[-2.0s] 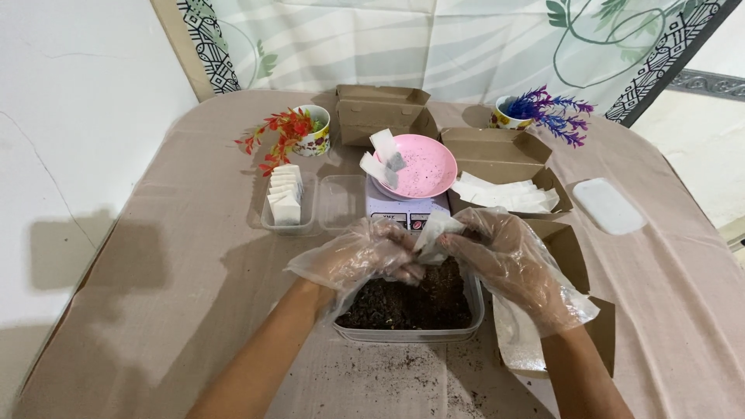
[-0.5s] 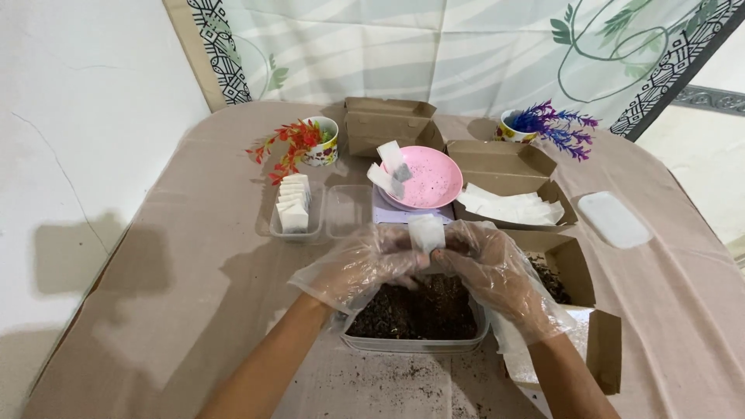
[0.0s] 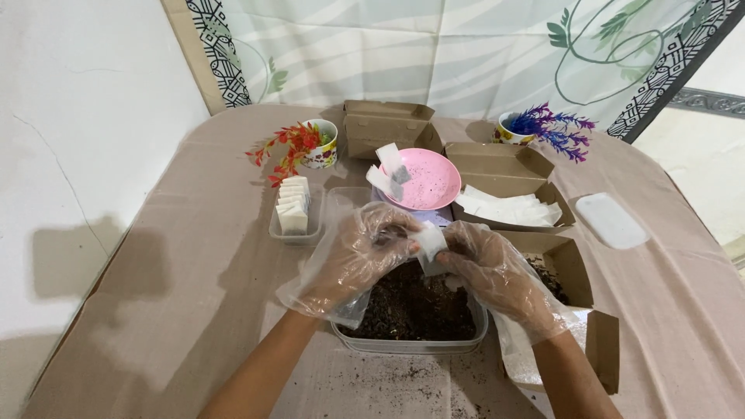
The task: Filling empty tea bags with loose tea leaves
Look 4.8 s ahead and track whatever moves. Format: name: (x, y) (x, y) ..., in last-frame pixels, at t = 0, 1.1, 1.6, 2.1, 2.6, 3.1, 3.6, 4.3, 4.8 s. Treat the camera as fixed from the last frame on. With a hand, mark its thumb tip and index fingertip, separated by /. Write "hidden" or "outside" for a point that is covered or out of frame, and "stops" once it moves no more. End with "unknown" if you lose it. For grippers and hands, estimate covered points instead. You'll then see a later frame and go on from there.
white filled tea bag: (430, 248) (423, 242) (441, 239) (455, 244) (454, 242) (449, 243) (458, 238) (441, 242) (423, 241)
left hand: (428, 244)/(422, 228) (422, 245)/(421, 245) (417, 250)/(423, 255) (398, 261)/(425, 273) (414, 258)/(411, 271) (420, 257)/(431, 231) (432, 257)/(450, 231) (425, 254)/(435, 246) (418, 231)/(412, 236)
right hand: (429, 260)/(430, 251) (428, 258)/(425, 258) (447, 246)/(443, 256) (445, 243)/(450, 249) (440, 240)/(440, 255) (438, 245)/(441, 240) (451, 231)/(440, 258) (426, 251)/(428, 245) (432, 254)/(430, 242)

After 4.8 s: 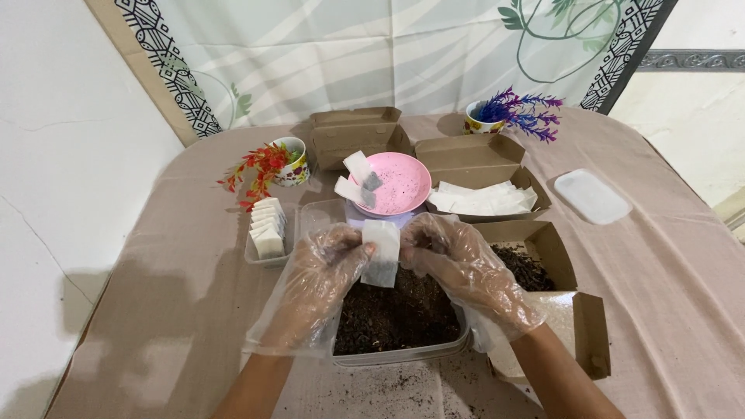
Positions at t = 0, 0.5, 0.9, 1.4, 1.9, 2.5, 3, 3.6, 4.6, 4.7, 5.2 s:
white filled tea bag: (380, 253) (379, 242) (385, 244) (394, 261) (401, 176) (381, 159) (372, 160) stops
left hand: (377, 243)/(376, 247) (379, 238)/(376, 229) (396, 257)/(379, 229) (410, 286)/(401, 272) (391, 282)/(383, 289) (382, 280)/(378, 283) (366, 275)/(373, 274) (365, 270)/(367, 269) (371, 265)/(369, 268) (369, 268)/(369, 267) (366, 269)/(368, 269)
right hand: (393, 263)/(393, 250) (400, 272)/(397, 263) (385, 260)/(393, 243) (397, 263)/(404, 260) (406, 163)/(402, 165) (401, 151)/(396, 149) (398, 245)/(397, 248) (409, 301)/(412, 299) (436, 276)/(419, 279) (415, 303)/(399, 307) (411, 304)/(408, 304)

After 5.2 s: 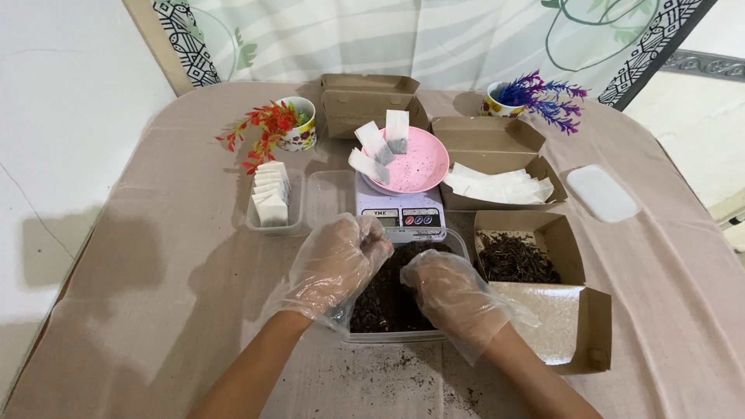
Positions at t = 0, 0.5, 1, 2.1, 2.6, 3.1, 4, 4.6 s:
left hand: (382, 246)/(383, 246) (386, 241)/(383, 242) (382, 244)/(383, 244) (384, 238)/(379, 246) (373, 242)/(377, 249) (365, 244)/(366, 241) (365, 249)/(366, 250) (366, 245)/(371, 245)
right hand: (417, 284)/(413, 284) (411, 270)/(420, 268) (412, 273)/(409, 274) (428, 270)/(422, 266) (512, 241)/(507, 246) (393, 263)/(388, 245) (428, 267)/(432, 276) (416, 270)/(411, 267)

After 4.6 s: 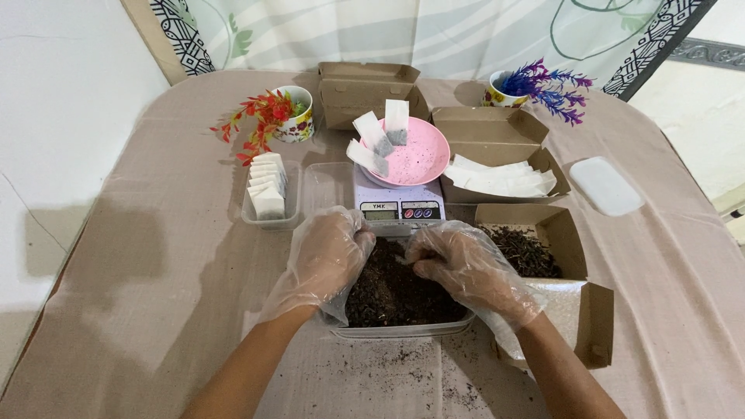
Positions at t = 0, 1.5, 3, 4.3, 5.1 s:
right hand: (414, 266)/(410, 262) (412, 255)/(412, 261) (399, 268)/(387, 263) (393, 294)/(386, 285) (483, 234)/(476, 235)

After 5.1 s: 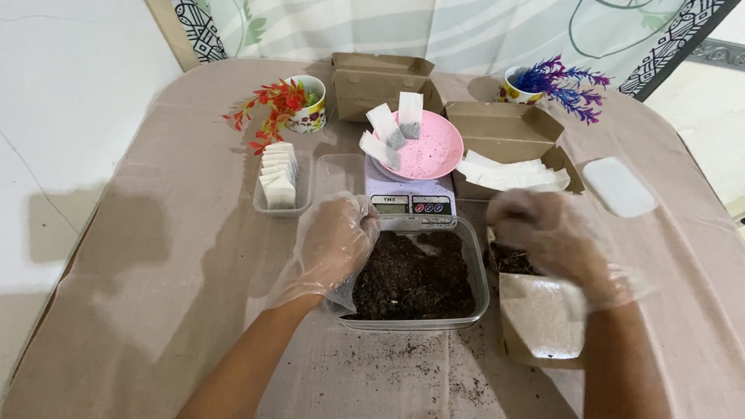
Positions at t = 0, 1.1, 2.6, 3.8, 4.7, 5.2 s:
clear plastic tub of loose tea: (412, 274) (411, 273) (415, 273) (410, 276) (403, 276) (396, 277)
right hand: (497, 228)/(489, 230) (444, 245)/(436, 253) (529, 237)/(534, 244) (436, 260)/(432, 260) (412, 284)/(397, 271) (418, 280)/(415, 262)

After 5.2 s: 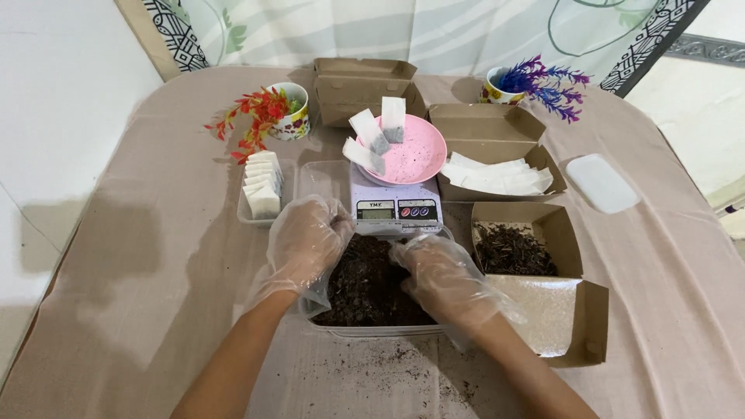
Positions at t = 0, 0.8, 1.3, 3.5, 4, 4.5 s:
clear plastic tub of loose tea: (383, 282) (390, 282) (398, 290) (452, 316) stops
left hand: (343, 226)/(347, 226) (309, 227)/(304, 232) (348, 230)/(344, 237) (408, 255)/(408, 257) (467, 315)/(477, 312) (440, 301)/(442, 311)
right hand: (406, 284)/(402, 265) (421, 253)/(428, 247) (433, 269)/(426, 270) (428, 226)/(428, 219) (458, 211)/(445, 193) (496, 178)/(492, 140)

